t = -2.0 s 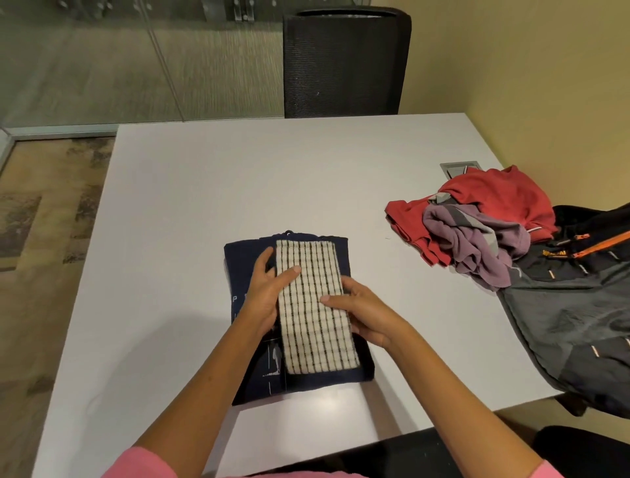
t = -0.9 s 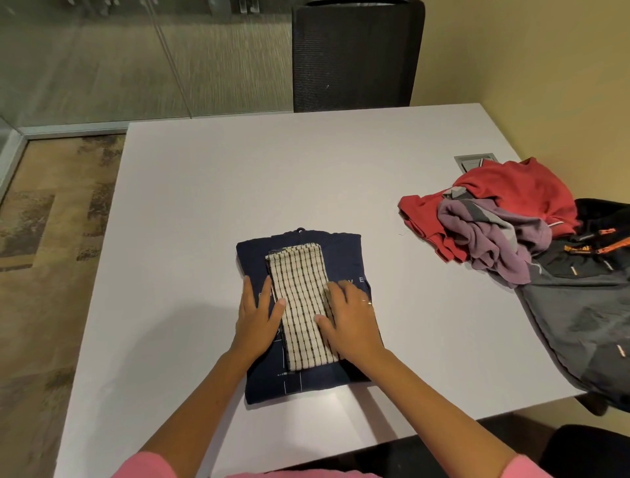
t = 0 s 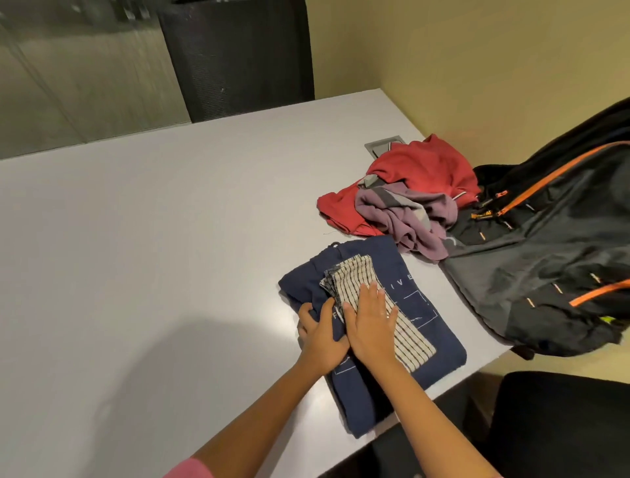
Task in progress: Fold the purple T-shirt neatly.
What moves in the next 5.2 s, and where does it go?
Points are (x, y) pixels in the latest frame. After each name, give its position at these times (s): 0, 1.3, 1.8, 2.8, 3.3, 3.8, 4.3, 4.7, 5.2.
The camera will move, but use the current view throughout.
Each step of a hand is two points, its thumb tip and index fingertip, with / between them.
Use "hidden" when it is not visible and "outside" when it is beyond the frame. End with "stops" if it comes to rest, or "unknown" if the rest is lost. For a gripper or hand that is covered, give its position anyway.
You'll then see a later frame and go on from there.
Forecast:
black-and-white checked cloth: (379, 310) (425, 259) hidden hidden hidden hidden hidden hidden hidden
dark blue hoodie: (372, 333) (410, 299) (371, 291) stops
purple striped T-shirt: (408, 215) (408, 215) (401, 204) (336, 121) (198, 210) (52, 151) outside outside (19, 158)
left hand: (354, 332)/(332, 299) (287, 283)/(284, 269) (267, 281)/(266, 260) (240, 246)/(229, 233) (26, 114)/(36, 136) outside unknown
right hand: (347, 300)/(365, 282) (407, 264)/(406, 265) (392, 222)/(407, 194) (365, 57)/(366, 44) (83, 101)/(88, 87) (52, 31)/outside outside outside outside

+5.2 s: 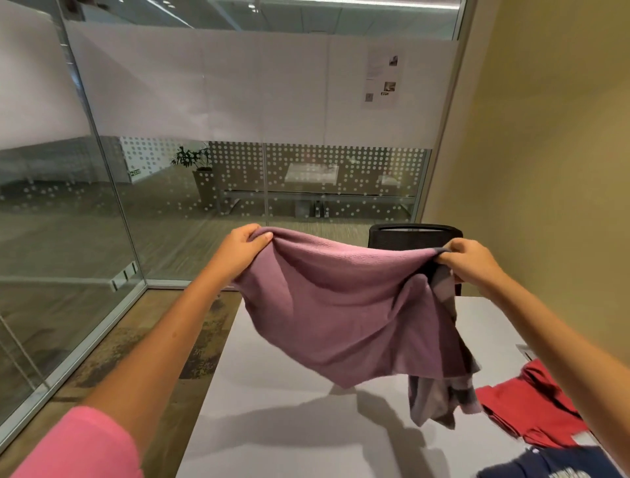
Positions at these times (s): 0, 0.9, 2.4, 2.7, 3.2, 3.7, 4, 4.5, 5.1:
purple striped T-shirt: (359, 310) (323, 357) (359, 352) (349, 352) (356, 345) (359, 355) (349, 383) (356, 363) (350, 315)
left hand: (269, 234)/(269, 245) (324, 252)/(331, 251) (331, 248)/(317, 257) (360, 243)/(354, 247) (325, 297)/(338, 323) (298, 289)/(295, 290) (268, 269)/(260, 277) (209, 273)/(206, 265) (210, 219)/(207, 221)
right hand: (438, 258)/(438, 258) (365, 246)/(362, 243) (384, 255)/(393, 241) (336, 258)/(343, 239) (372, 223)/(369, 227) (388, 252)/(390, 253) (426, 313)/(433, 295) (506, 279)/(515, 277) (486, 238)/(485, 241)

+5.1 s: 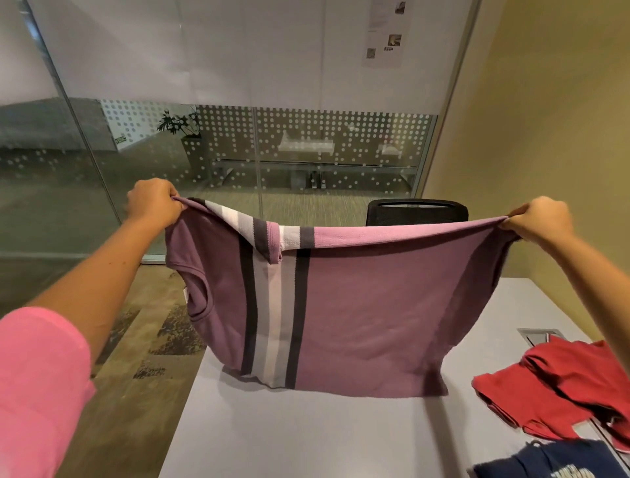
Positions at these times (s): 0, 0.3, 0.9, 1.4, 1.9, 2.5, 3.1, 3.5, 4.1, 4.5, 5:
purple striped T-shirt: (345, 310) (340, 275) (331, 213) (326, 324) (325, 345) (325, 352) (334, 351) (329, 339) (330, 339) (337, 357) (334, 356)
left hand: (182, 200)/(178, 202) (209, 174)/(209, 172) (187, 179)/(191, 171) (191, 380)/(199, 373) (180, 425)/(195, 422) (279, 439)/(289, 415) (269, 374)/(271, 371) (247, 354)/(239, 343) (218, 398)/(207, 413) (201, 413)/(195, 425) (291, 383)/(287, 375)
right hand: (503, 222)/(501, 226) (469, 190)/(462, 188) (479, 200)/(476, 194) (457, 356)/(451, 354) (472, 399)/(469, 400) (463, 413)/(452, 414) (470, 424)/(474, 429) (457, 362)/(457, 343) (454, 395)/(464, 399) (478, 426)/(492, 422) (469, 393)/(476, 393)

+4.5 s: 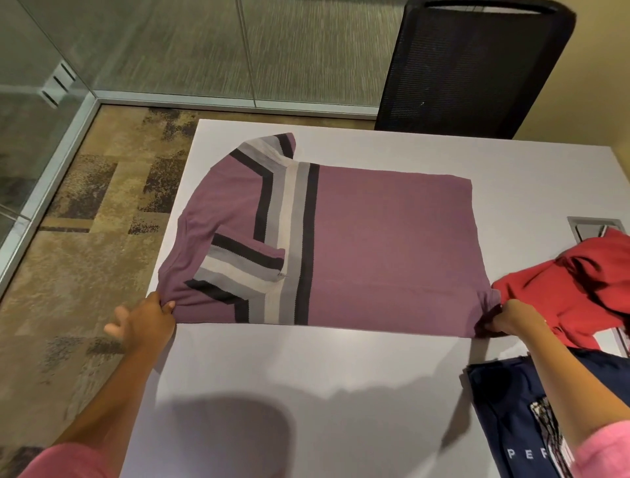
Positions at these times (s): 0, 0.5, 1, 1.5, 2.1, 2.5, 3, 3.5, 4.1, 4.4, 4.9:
purple striped T-shirt: (330, 246) (326, 247) (328, 246) (330, 240) (328, 240) (328, 241) (327, 243) (325, 246) (327, 266) (321, 269) (316, 265)
left hand: (165, 303)/(160, 315) (270, 276)/(265, 267) (322, 288)/(304, 286) (310, 257)/(303, 262) (306, 259)/(299, 259) (309, 280)/(297, 260) (288, 308)/(263, 287) (224, 323)/(212, 302) (198, 340)/(197, 324) (184, 321)/(180, 319) (179, 337)/(163, 341)
right hand: (483, 326)/(499, 321) (486, 296)/(494, 295) (502, 299)/(502, 296) (493, 271)/(494, 274) (489, 320)/(496, 310) (490, 304)/(497, 294) (367, 300)/(383, 280) (371, 307)/(391, 284) (382, 329)/(399, 314) (296, 276)/(299, 271) (245, 275)/(254, 272)

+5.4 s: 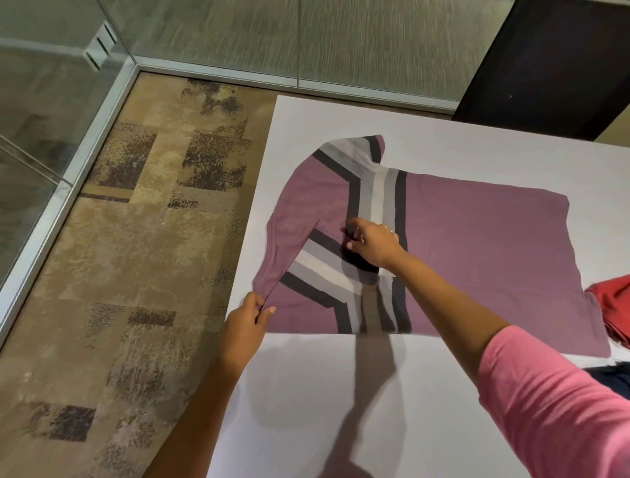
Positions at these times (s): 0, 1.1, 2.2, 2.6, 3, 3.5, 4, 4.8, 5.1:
purple striped T-shirt: (418, 256) (411, 257) (402, 257) (400, 257) (398, 257) (402, 263) (397, 270) (404, 282) (400, 284)
left hand: (271, 305)/(262, 307) (254, 295)/(245, 303) (359, 319)/(332, 298) (359, 321)/(328, 294) (339, 314)/(316, 291) (305, 189)/(293, 181) (317, 162)/(311, 164) (293, 220)/(297, 216) (283, 241)/(284, 237)
right hand: (349, 242)/(349, 228) (403, 309)/(415, 292) (471, 328)/(477, 307) (493, 328)/(519, 307) (503, 318)/(536, 307) (519, 224)/(523, 215) (540, 204)/(539, 198) (590, 280)/(585, 273) (585, 291)/(580, 284)

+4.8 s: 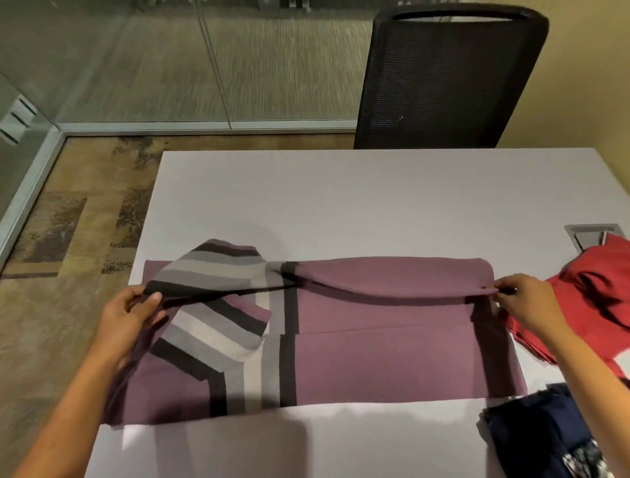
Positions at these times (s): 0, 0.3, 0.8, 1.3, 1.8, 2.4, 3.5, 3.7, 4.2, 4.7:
left hand: (158, 295)/(159, 290) (154, 318)/(157, 313) (152, 336)/(160, 330) (141, 283)/(144, 294) (160, 272)/(149, 275) (148, 278)/(140, 275) (168, 354)/(172, 349) (169, 367)/(175, 347) (158, 394)/(172, 405) (161, 310)/(148, 295)
right hand: (499, 298)/(494, 291) (498, 311)/(493, 303) (508, 340)/(487, 331) (475, 281)/(483, 284) (469, 274)/(482, 274) (479, 276)/(492, 263) (259, 328)/(264, 331) (254, 348)/(246, 329) (273, 360)/(260, 366) (284, 334)/(287, 314)

